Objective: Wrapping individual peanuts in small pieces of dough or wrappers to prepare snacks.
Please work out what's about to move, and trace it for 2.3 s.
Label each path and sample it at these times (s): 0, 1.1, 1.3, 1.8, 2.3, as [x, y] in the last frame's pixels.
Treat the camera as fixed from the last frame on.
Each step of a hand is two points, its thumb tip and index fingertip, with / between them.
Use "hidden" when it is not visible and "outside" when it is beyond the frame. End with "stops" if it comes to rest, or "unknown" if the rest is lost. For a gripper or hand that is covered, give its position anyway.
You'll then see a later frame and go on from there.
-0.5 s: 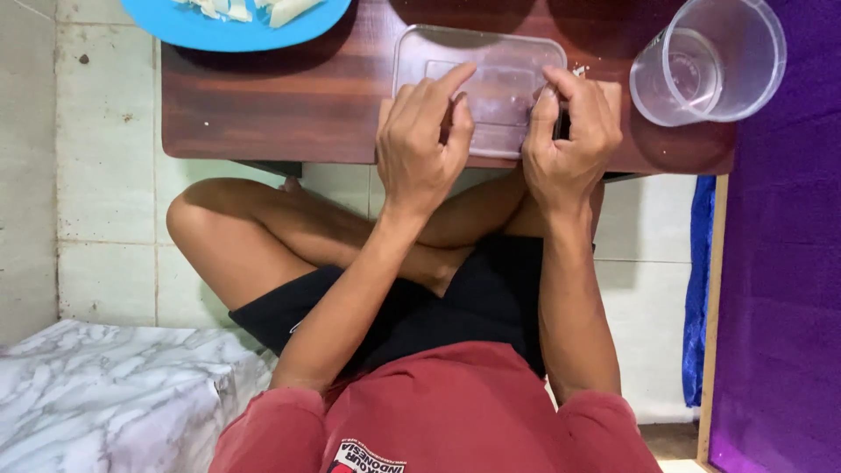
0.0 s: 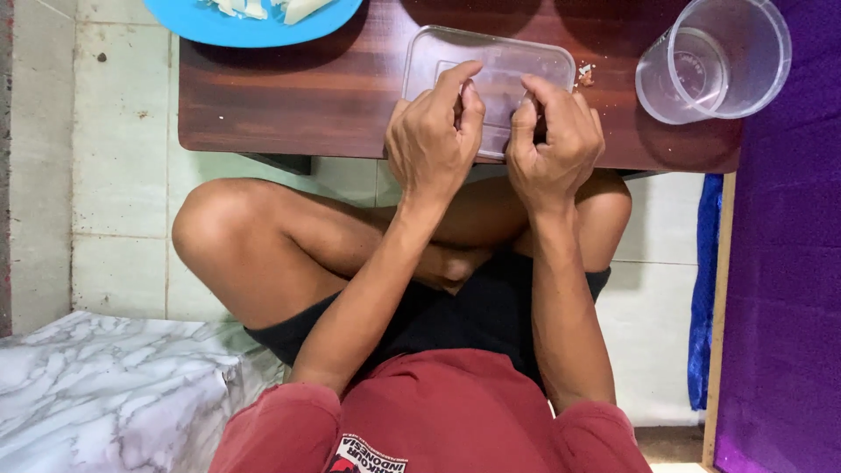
left hand: [464, 90]/[473, 61] [468, 10]/outside outside outside outside
right hand: [528, 104]/[524, 79] [527, 24]/outside [525, 48]/[526, 23] [522, 57]/[520, 35] [522, 56]/[519, 38]

